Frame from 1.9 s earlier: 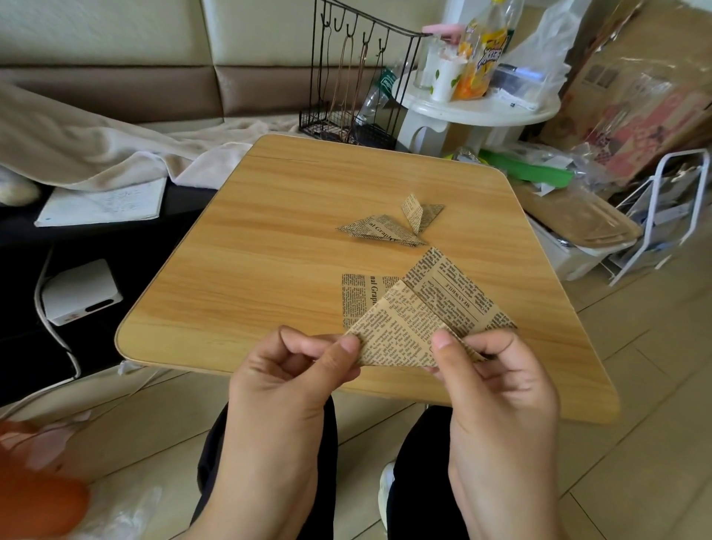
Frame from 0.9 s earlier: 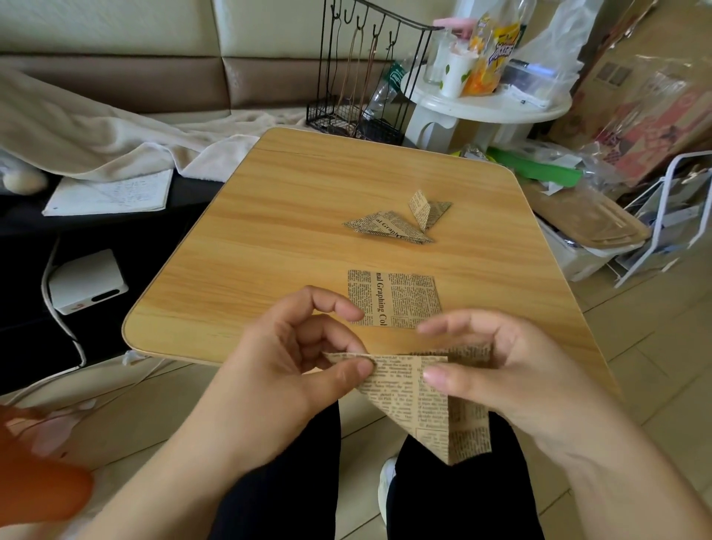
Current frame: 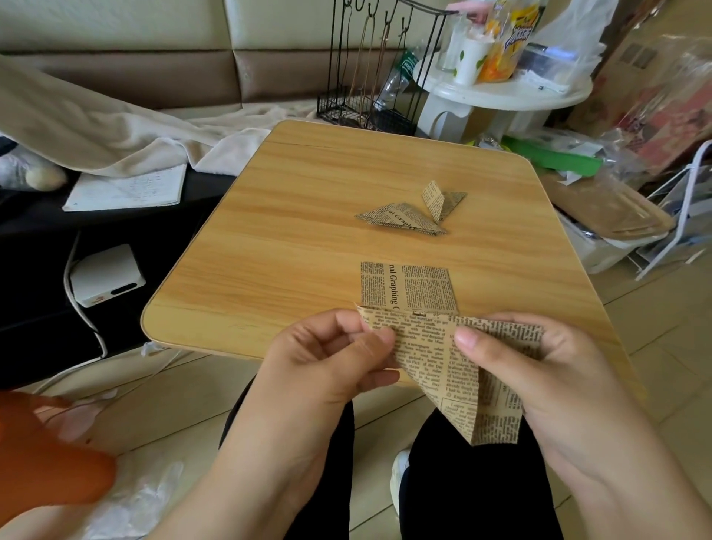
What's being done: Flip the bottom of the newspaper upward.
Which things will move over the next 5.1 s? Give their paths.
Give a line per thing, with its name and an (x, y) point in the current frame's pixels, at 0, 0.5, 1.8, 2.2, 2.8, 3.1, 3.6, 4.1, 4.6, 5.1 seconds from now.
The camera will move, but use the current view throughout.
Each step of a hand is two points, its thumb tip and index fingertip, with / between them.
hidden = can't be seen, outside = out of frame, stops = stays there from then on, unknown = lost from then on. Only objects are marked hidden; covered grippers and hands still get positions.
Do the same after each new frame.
newspaper piece folded to a point: (456, 362) (455, 365) (458, 354) (452, 357) (457, 359) (463, 356) (461, 363) (454, 362) (448, 364) (436, 364)
left hand: (404, 339)/(398, 342) (377, 325)/(378, 314) (370, 333)/(373, 319) (365, 330)/(367, 324) (370, 343)/(365, 311) (381, 335)/(356, 295) (375, 337)/(358, 316) (357, 341)/(351, 332) (413, 347)/(417, 322) (399, 353)/(409, 326)
right hand: (459, 349)/(452, 329) (435, 358)/(429, 333) (458, 335)/(439, 317) (448, 341)/(433, 323) (451, 331)/(440, 318) (482, 343)/(449, 307) (480, 349)/(447, 315) (451, 337)/(435, 323) (440, 347)/(421, 331) (428, 349)/(417, 335)

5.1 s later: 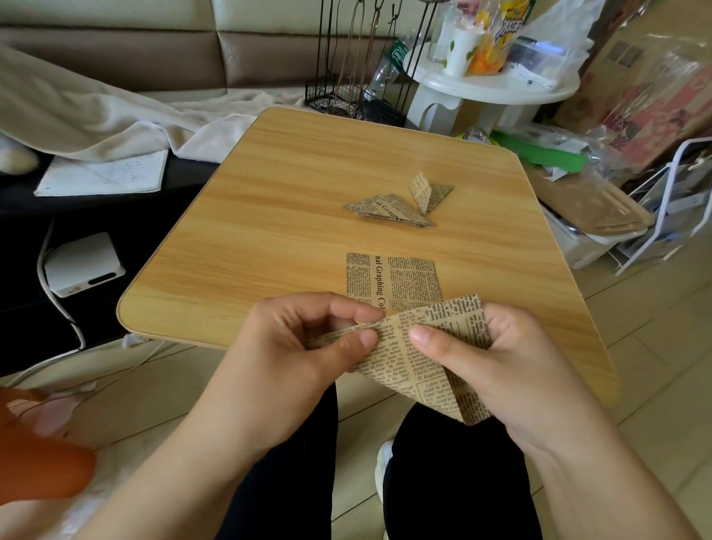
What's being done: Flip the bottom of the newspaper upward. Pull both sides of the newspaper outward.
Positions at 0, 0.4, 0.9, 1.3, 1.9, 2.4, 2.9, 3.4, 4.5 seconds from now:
newspaper piece folded to a point: (417, 354) (402, 334) (379, 319) (380, 322) (385, 316) (383, 315) (389, 325) (382, 314) (381, 316)
left hand: (380, 343)/(391, 316) (368, 328)/(372, 317) (343, 331)/(357, 331) (340, 342)/(358, 332) (342, 342)/(359, 335) (350, 338)/(358, 338) (351, 337)/(359, 337) (365, 338)/(355, 347) (358, 334)/(348, 338)
right hand: (410, 338)/(399, 325) (384, 320)/(390, 319) (359, 309)/(385, 311) (364, 307)/(392, 300) (379, 372)/(364, 349) (363, 346)/(374, 350) (416, 346)/(425, 355) (368, 344)/(384, 351) (357, 343)/(384, 353)

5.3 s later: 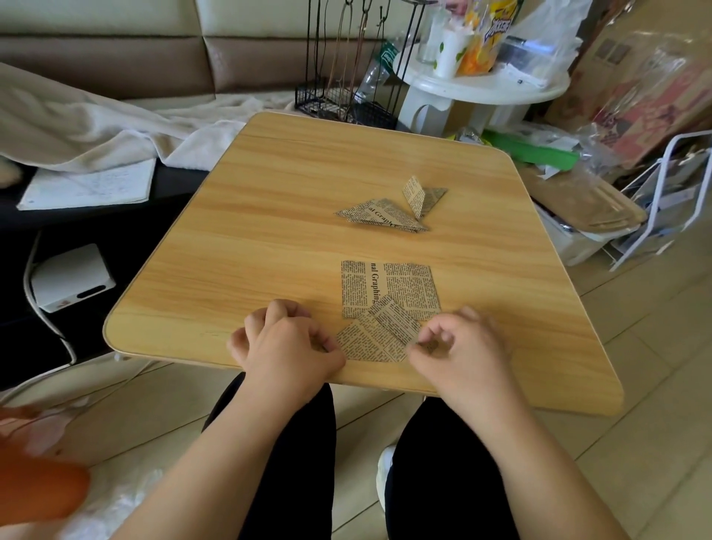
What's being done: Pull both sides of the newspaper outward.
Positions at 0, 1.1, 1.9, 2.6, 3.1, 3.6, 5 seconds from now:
newspaper piece folded to a point: (376, 333) (375, 330) (386, 357) (366, 357) (358, 369) (405, 361) (426, 320)
left hand: (341, 346)/(335, 349) (341, 352)/(328, 352) (335, 350)/(331, 349) (338, 369)/(359, 368) (330, 372)/(336, 359) (365, 392)/(370, 344) (381, 373)/(356, 329)
right hand: (403, 345)/(421, 351) (356, 348)/(388, 355) (406, 399)/(390, 349) (397, 382)/(379, 365) (391, 382)/(370, 355) (424, 397)/(431, 344) (450, 333)/(462, 345)

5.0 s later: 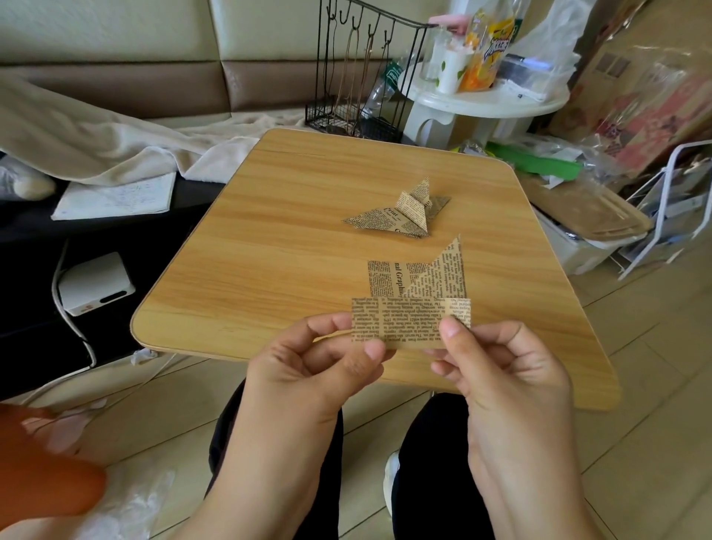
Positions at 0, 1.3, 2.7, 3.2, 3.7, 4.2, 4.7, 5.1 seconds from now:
newspaper piece folded to a point: (423, 310) (403, 305) (376, 334) (377, 331) (378, 336) (356, 342) (363, 329) (375, 331)
left hand: (382, 353)/(360, 318) (375, 345)/(388, 339) (353, 361)/(354, 352) (357, 348)/(358, 346) (352, 350)/(360, 344) (344, 346)/(330, 300) (352, 386)/(368, 364) (348, 391)/(364, 366)
right hand: (445, 322)/(457, 334) (429, 330)/(429, 297) (391, 341)/(412, 341) (366, 352)/(380, 353) (415, 350)/(424, 353) (342, 352)/(341, 321) (381, 373)/(368, 367) (375, 369)/(377, 371)

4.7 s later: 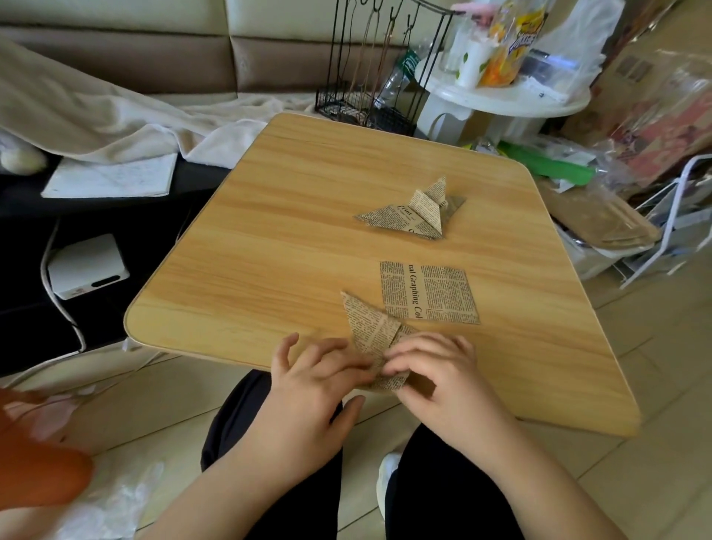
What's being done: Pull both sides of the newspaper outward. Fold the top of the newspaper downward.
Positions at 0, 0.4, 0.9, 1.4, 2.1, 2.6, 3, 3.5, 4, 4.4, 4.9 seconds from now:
newspaper piece folded to a point: (376, 337) (389, 340) (388, 337) (388, 337) (388, 337) (389, 337) (388, 336) (389, 337) (393, 343) (407, 354) (409, 352)
left hand: (363, 399)/(380, 375) (357, 403)/(374, 377) (357, 406)/(373, 378) (355, 414)/(376, 378) (355, 417)/(372, 376) (356, 402)/(371, 378) (376, 389)/(380, 384) (380, 374)/(379, 374) (378, 371)/(380, 372) (375, 368)/(380, 376) (369, 371)/(360, 375)
right hand: (393, 386)/(379, 378) (388, 382)/(388, 383) (387, 366)/(397, 373) (390, 364)/(398, 370) (391, 364)/(400, 370) (384, 375)/(407, 369) (390, 375)/(394, 374) (377, 379)/(398, 381) (418, 380)/(427, 382) (404, 405)/(384, 379) (392, 359)/(406, 343)

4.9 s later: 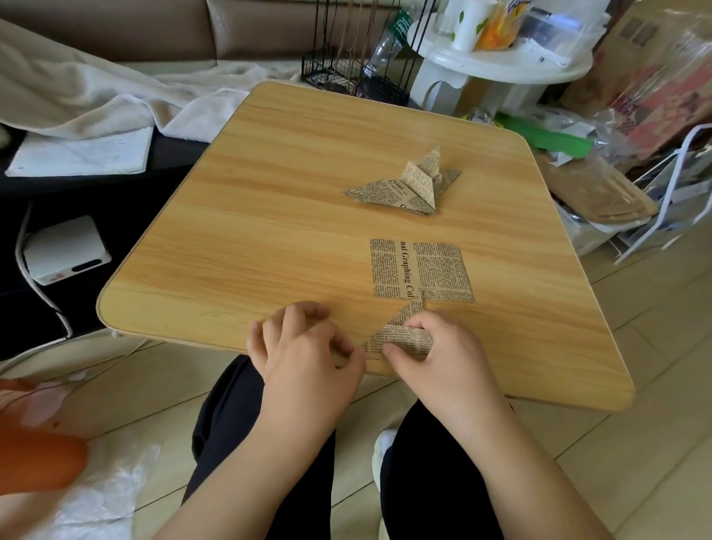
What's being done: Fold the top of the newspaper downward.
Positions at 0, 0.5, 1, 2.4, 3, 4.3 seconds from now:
newspaper piece folded to a point: (400, 332) (399, 327) (400, 331) (384, 328) (388, 335) (412, 212)
left hand: (359, 352)/(350, 357) (352, 343)/(367, 345) (354, 341)/(369, 345) (364, 342)/(363, 336) (339, 338)/(346, 341) (343, 250)/(341, 250)
right hand: (383, 339)/(397, 323) (382, 356)/(394, 350) (389, 354)/(407, 359) (372, 345)/(388, 347) (409, 351)/(424, 357) (439, 238)/(443, 231)

